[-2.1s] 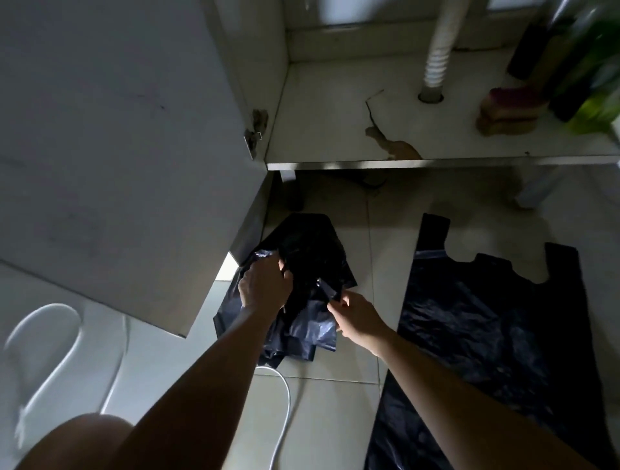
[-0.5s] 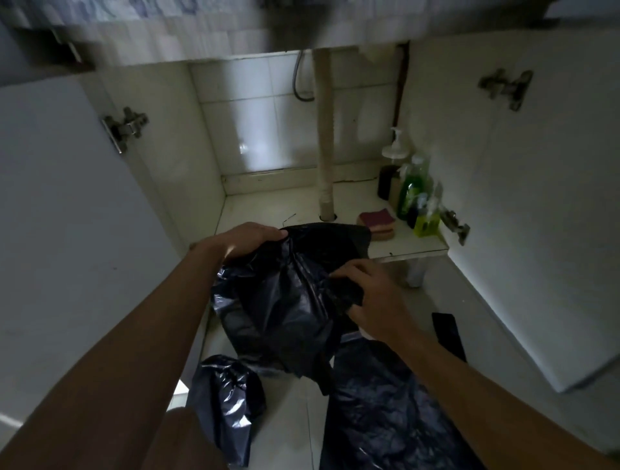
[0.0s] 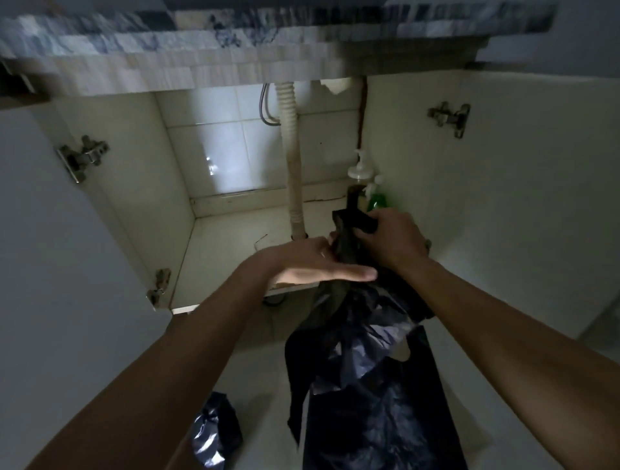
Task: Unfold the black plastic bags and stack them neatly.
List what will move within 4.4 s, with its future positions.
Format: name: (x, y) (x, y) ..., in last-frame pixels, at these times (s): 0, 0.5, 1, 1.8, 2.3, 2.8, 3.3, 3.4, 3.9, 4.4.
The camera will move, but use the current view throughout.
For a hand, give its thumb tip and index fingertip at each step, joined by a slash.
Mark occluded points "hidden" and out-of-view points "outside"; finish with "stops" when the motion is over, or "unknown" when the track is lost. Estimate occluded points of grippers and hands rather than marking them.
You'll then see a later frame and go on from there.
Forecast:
black plastic bag: (351, 320) (386, 283) (384, 283) (403, 319) (392, 393) (386, 432) outside outside outside outside
left hand: (377, 270)/(348, 260) (328, 231)/(310, 224) (332, 209)/(328, 210) (335, 334)/(332, 331) (341, 435)/(338, 426) outside (351, 452)/(341, 437) (353, 423)/(341, 402) (339, 413)/(328, 392) (325, 343)/(314, 349)
right hand: (355, 226)/(361, 231) (415, 243)/(421, 234) (460, 234)/(459, 224) (497, 355)/(500, 357) outside/(475, 466) outside (424, 457)/(423, 455) (418, 444)/(415, 419) (403, 424)/(407, 407) (391, 406)/(396, 382)

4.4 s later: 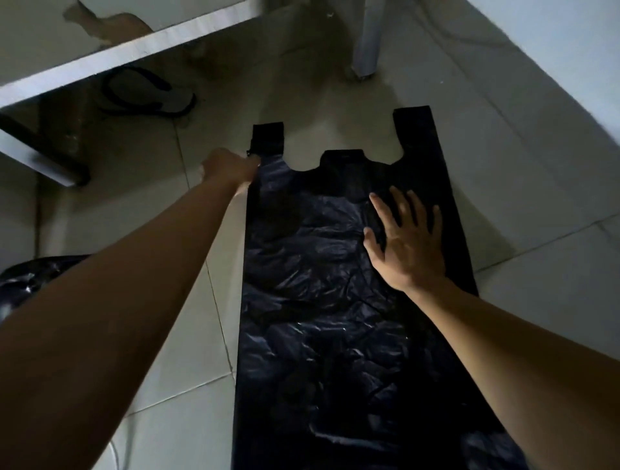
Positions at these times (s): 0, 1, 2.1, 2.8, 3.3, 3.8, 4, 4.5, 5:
black plastic bag: (349, 315) (348, 290) (332, 301) stops
black plastic bag: (29, 276) (29, 276) (29, 276) (29, 276) (29, 276) (29, 276) (29, 276) (29, 276) outside
left hand: (260, 157)/(247, 171) (246, 133)/(234, 140) (290, 177)/(265, 155) (306, 227)/(279, 193) (318, 281)/(291, 242) (319, 286)/(294, 244) (319, 286)/(294, 245) (268, 280)/(267, 248) outside
right hand: (368, 231)/(376, 197) (372, 229)/(382, 196) (368, 230)/(376, 194) (368, 257)/(384, 211) (374, 298)/(384, 252) (383, 298)/(387, 251) (375, 300)/(374, 255) (331, 280)/(348, 237) (66, 387)/(103, 333)

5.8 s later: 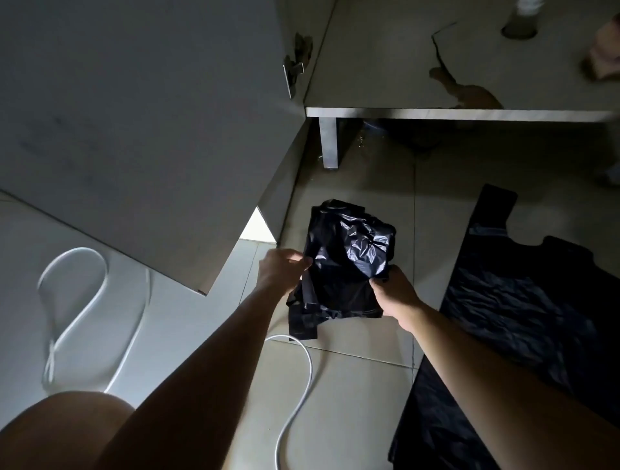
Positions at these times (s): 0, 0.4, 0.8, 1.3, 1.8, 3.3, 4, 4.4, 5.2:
black plastic bag: (344, 264) (343, 242) (319, 231) (315, 223) (324, 238) (334, 219) (333, 113) (329, 73) outside
left hand: (311, 258)/(304, 257) (331, 214)/(310, 221) (314, 169)/(290, 173) (321, 163)/(301, 163) (324, 206)/(327, 191) (312, 155)/(309, 147) outside outside outside
right hand: (375, 278)/(376, 276) (332, 279)/(374, 239) (328, 290)/(348, 250) (289, 261)/(327, 214) (365, 218)/(354, 212) (325, 280)/(343, 235) (289, 223)/(329, 160) (257, 237)/(326, 127) outside

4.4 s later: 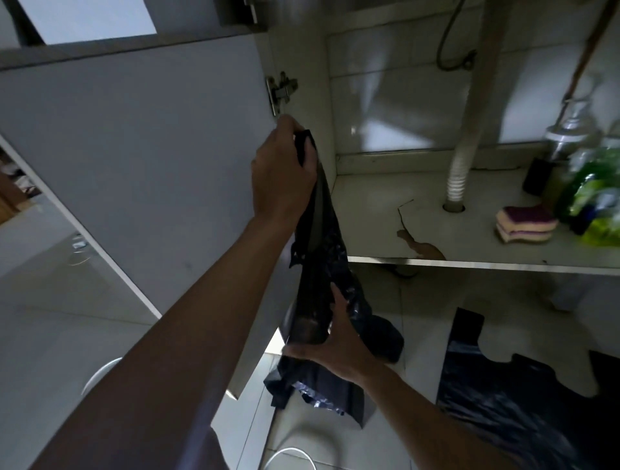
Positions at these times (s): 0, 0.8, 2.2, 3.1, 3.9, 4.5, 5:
black plastic bag: (325, 271) (369, 226) outside outside (601, 460) outside outside
left hand: (302, 137)/(298, 139) (292, 158)/(275, 117) (577, 132)/(575, 130) (599, 175)/(599, 184) (513, 464)/(500, 456) outside (500, 441)/(489, 413)
right hand: (285, 353)/(326, 282) (444, 215)/(442, 213) outside outside unknown

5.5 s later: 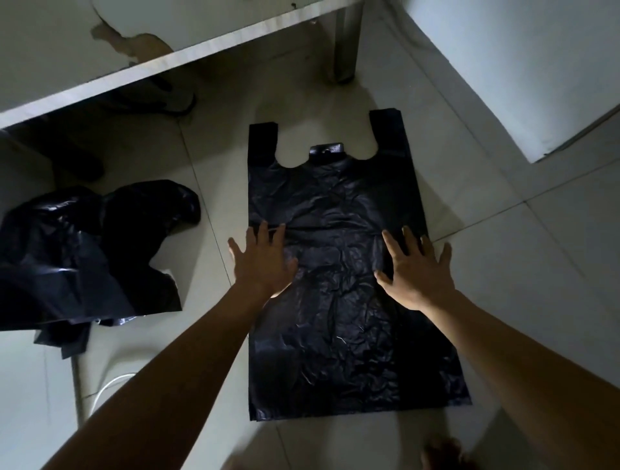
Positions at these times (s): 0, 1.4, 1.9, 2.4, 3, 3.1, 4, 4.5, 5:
black plastic bag: (95, 254) (95, 254) (95, 254) (95, 254) (107, 242) (98, 244) outside outside outside
left hand: (297, 254)/(280, 221) (318, 259)/(294, 229) (312, 271)/(294, 243) (232, 240)/(228, 221) (95, 265)/(88, 268) (70, 256)/(67, 263) unknown
right hand: (374, 268)/(388, 227) (352, 285)/(361, 249) (356, 284)/(365, 247) (314, 262)/(323, 237) (143, 324)/(161, 275) (125, 312)/(151, 266) unknown

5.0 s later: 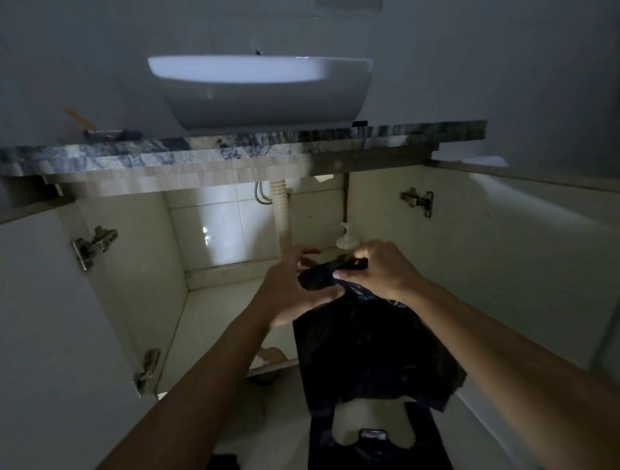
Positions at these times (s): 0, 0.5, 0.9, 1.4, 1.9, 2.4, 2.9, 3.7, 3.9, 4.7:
black plastic bag: (373, 344) (351, 345) (353, 354) (371, 339) (382, 381) outside outside outside stops
left hand: (338, 290)/(325, 256) (321, 279)/(318, 270) (302, 289)/(298, 285) (317, 237)/(314, 231) (315, 381)/(315, 371) outside outside outside outside outside
right hand: (333, 272)/(346, 271) (375, 284)/(385, 271) (423, 304)/(432, 303) (463, 244)/(452, 244) (491, 385)/(491, 389) unknown

